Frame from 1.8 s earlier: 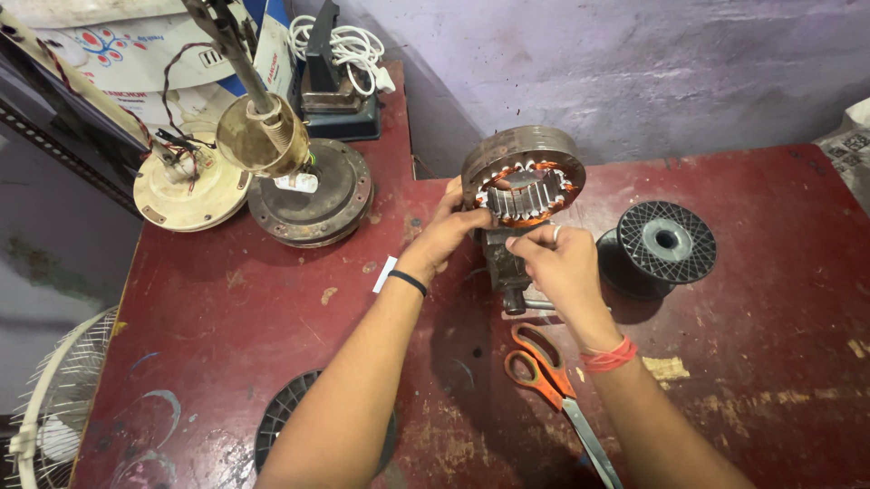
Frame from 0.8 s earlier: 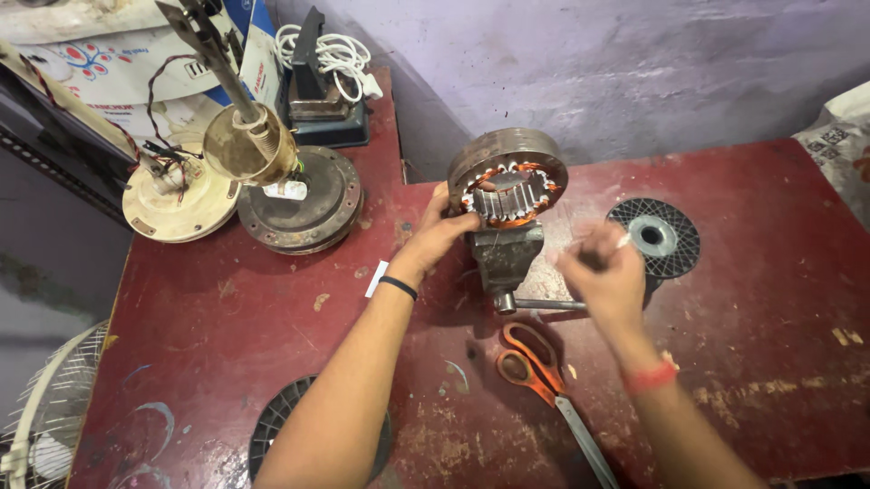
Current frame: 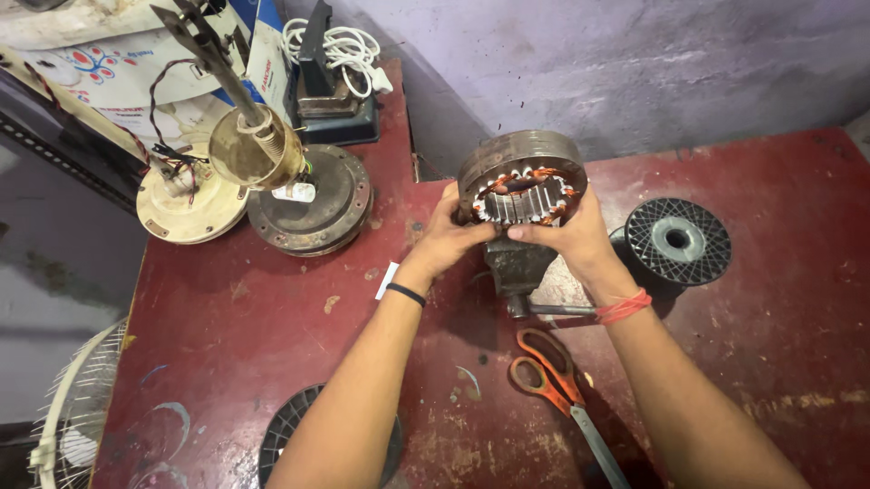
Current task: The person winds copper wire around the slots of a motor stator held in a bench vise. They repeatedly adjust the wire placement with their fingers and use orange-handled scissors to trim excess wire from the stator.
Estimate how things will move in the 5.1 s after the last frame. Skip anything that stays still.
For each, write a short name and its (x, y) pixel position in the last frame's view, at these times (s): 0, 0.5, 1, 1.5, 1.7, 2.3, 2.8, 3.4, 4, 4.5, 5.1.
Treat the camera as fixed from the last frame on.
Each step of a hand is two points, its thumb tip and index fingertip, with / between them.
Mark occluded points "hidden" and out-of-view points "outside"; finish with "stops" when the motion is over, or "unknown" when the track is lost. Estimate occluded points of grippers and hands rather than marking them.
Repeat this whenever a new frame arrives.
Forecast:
thin copper wire strand: (498, 239) (501, 232) (498, 233) (496, 236) (471, 259) (500, 234) (498, 231) (503, 290) (488, 265) (512, 301) (511, 349)
left hand: (495, 228)/(491, 190) (497, 232)/(490, 185) (496, 232)/(489, 175) (496, 234)/(488, 181) (497, 231)/(493, 184) (494, 229)/(490, 187) (489, 221)/(474, 183) (493, 288)/(485, 286) (479, 390)/(450, 343) (507, 313)/(507, 317) (448, 397)/(455, 355)
right hand: (512, 233)/(530, 178) (510, 228)/(520, 191) (511, 227)/(518, 193) (512, 230)/(519, 192) (513, 230)/(516, 190) (512, 229)/(516, 188) (517, 227)/(522, 179) (514, 225)/(523, 177) (515, 228)/(522, 181) (520, 231)/(528, 180) (563, 224)/(581, 182)

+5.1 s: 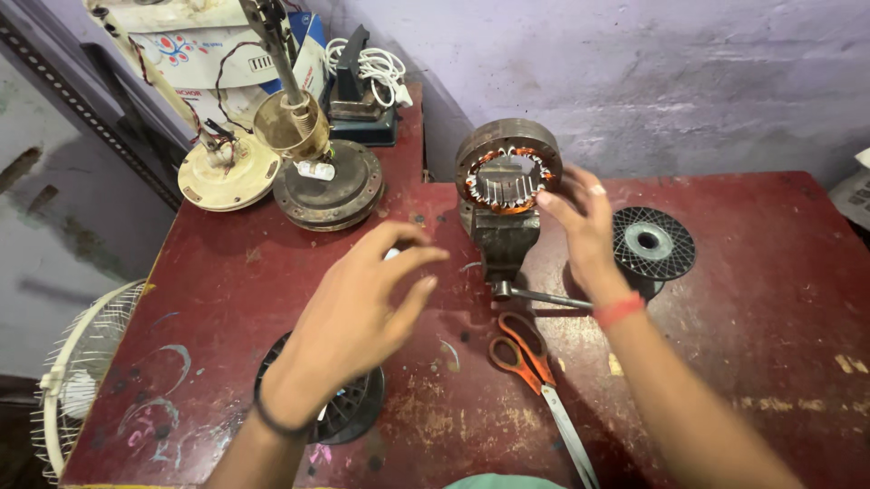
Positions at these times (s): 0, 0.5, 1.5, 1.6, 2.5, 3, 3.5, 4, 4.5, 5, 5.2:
thin copper wire strand: (478, 258) (494, 254) (497, 166) (498, 167) (457, 209) (447, 222) (457, 219) (469, 217) (467, 216) (478, 202) (479, 201)
left hand: (425, 290)/(435, 259) (495, 242)/(512, 223) (443, 183)/(447, 156) (435, 163)/(458, 153) (460, 135)/(491, 168) (453, 160)/(483, 166) (476, 211)/(491, 182) (493, 208)/(494, 168) (489, 209)/(494, 174) stops
right hand: (541, 201)/(560, 171) (493, 272)/(494, 275) (518, 181)/(523, 186) (516, 179)/(521, 184) (494, 195)/(499, 189) (483, 209)/(487, 203) (491, 208)/(496, 202) (496, 214)/(503, 205) (496, 204)/(496, 202) (499, 223)/(504, 228) (500, 226)/(506, 230)

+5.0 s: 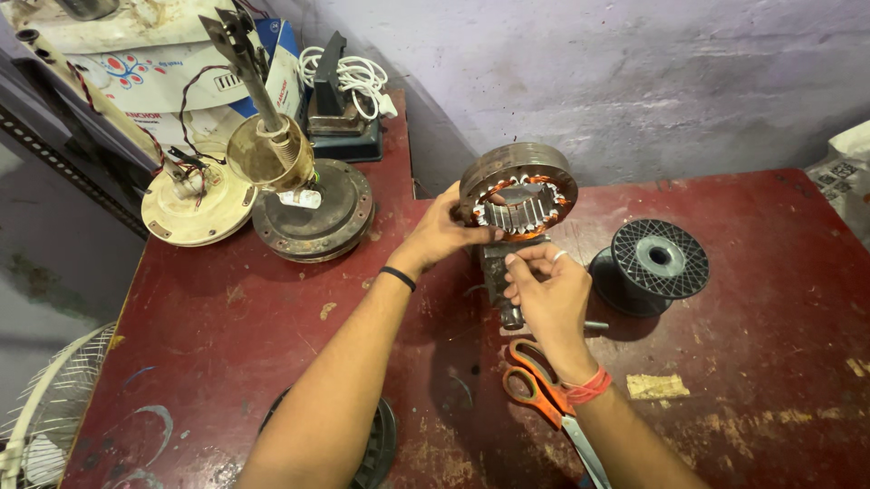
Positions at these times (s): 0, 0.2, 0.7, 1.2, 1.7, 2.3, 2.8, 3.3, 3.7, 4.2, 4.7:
thin copper wire strand: (506, 258) (507, 259) (487, 291) (496, 284) (497, 283) (498, 284) (493, 285) (510, 300) (497, 283) (513, 321) (500, 290)
left hand: (500, 238)/(499, 205) (499, 238)/(497, 203) (498, 241)/(497, 191) (495, 244)/(498, 204) (490, 246)/(490, 186) (485, 250)/(498, 197) (494, 239)/(481, 202) (496, 379)/(496, 381) (489, 316)/(461, 284) (509, 342)/(509, 339) (497, 269)/(439, 201)
right hand: (509, 256)/(513, 259) (510, 259)/(517, 262) (534, 258)/(572, 226) (510, 241)/(512, 202) (508, 239)/(513, 201) (508, 243)/(512, 202) (511, 238)/(519, 200) (511, 238)/(519, 201) (511, 240)/(519, 206) stops

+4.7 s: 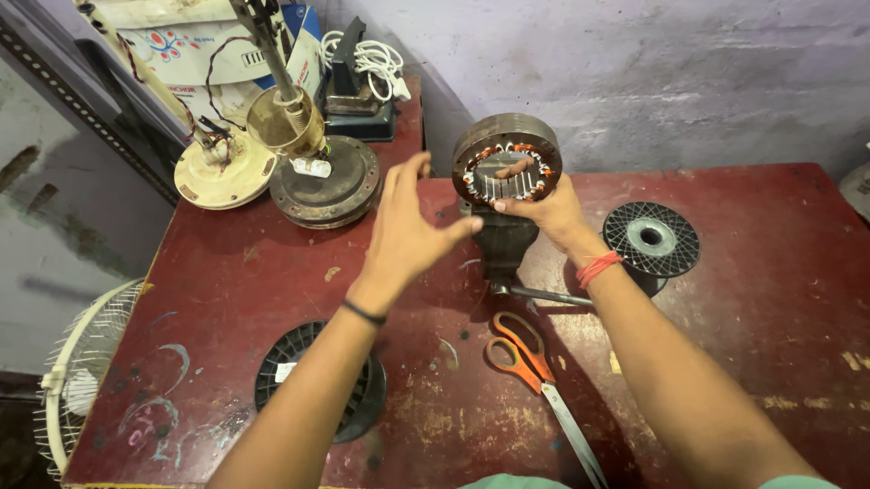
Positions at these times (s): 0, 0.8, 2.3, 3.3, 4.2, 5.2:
thin copper wire strand: (484, 251) (489, 274) (490, 272) (483, 274) (460, 345) (440, 319)
left hand: (474, 223)/(425, 157) (490, 191)/(460, 155) (489, 202)/(473, 153) (487, 206)/(480, 165) (495, 204)/(466, 145) (275, 397)/(294, 280)
right hand: (500, 207)/(510, 174) (515, 137)/(504, 139) (523, 140)/(513, 147) (495, 239)/(494, 254) (452, 359)/(464, 363) (452, 335)/(449, 332)

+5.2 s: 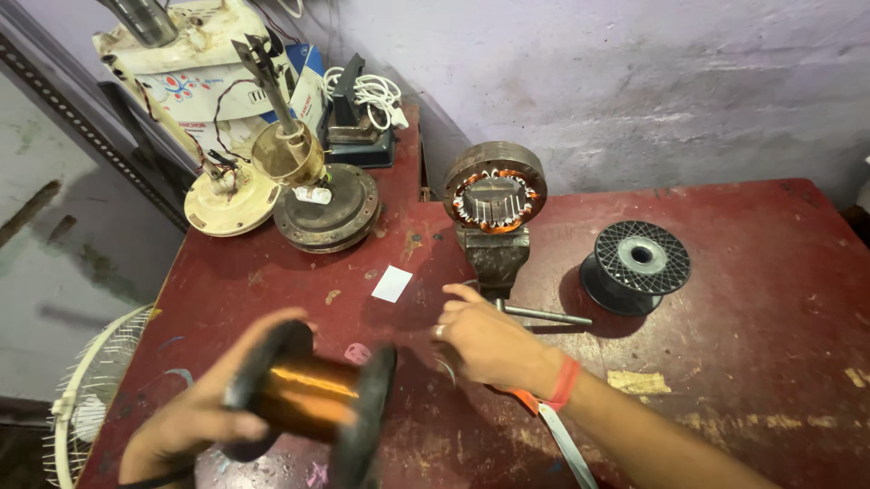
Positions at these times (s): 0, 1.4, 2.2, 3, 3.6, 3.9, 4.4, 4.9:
thin copper wire strand: (435, 342) (527, 268) (496, 304) (502, 222) (484, 215) (482, 214) (482, 209) (479, 205)
left hand: (276, 419)/(295, 308) (340, 446)/(316, 324) (490, 251)/(497, 221) (482, 233)/(483, 226) (474, 229)/(472, 231) (474, 230)/(457, 238) (447, 219)/(461, 183) (449, 217)/(469, 204)
right hand: (446, 358)/(444, 355) (532, 265)/(543, 270) (502, 315)/(499, 307) (519, 214)/(516, 213) (491, 197)/(492, 216) (488, 200)/(491, 213) (487, 203)/(494, 210) (486, 211)/(501, 204)

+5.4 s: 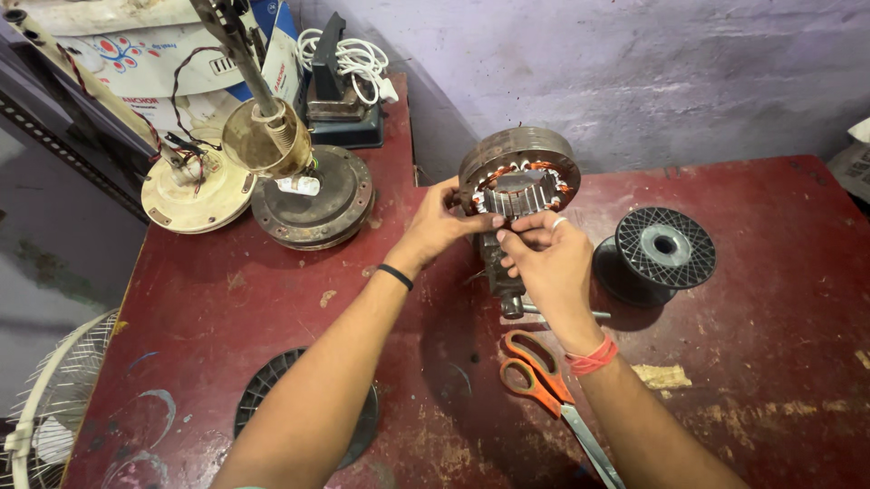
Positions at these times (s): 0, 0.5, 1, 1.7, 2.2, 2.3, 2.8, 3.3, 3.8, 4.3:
left hand: (500, 223)/(496, 192) (501, 224)/(496, 192) (503, 225)/(499, 191) (494, 226)/(490, 188) (494, 224)/(489, 176) (495, 221)/(484, 176) (502, 216)/(484, 171) (507, 212)/(485, 160) stops
right hand: (502, 232)/(512, 231) (507, 231)/(507, 229) (508, 233)/(506, 228) (512, 263)/(515, 251) (577, 199)/(557, 144) (608, 155)/(561, 147) (508, 181)/(493, 184) (515, 173)/(487, 171) (502, 176)/(479, 178) (503, 172)/(481, 174)

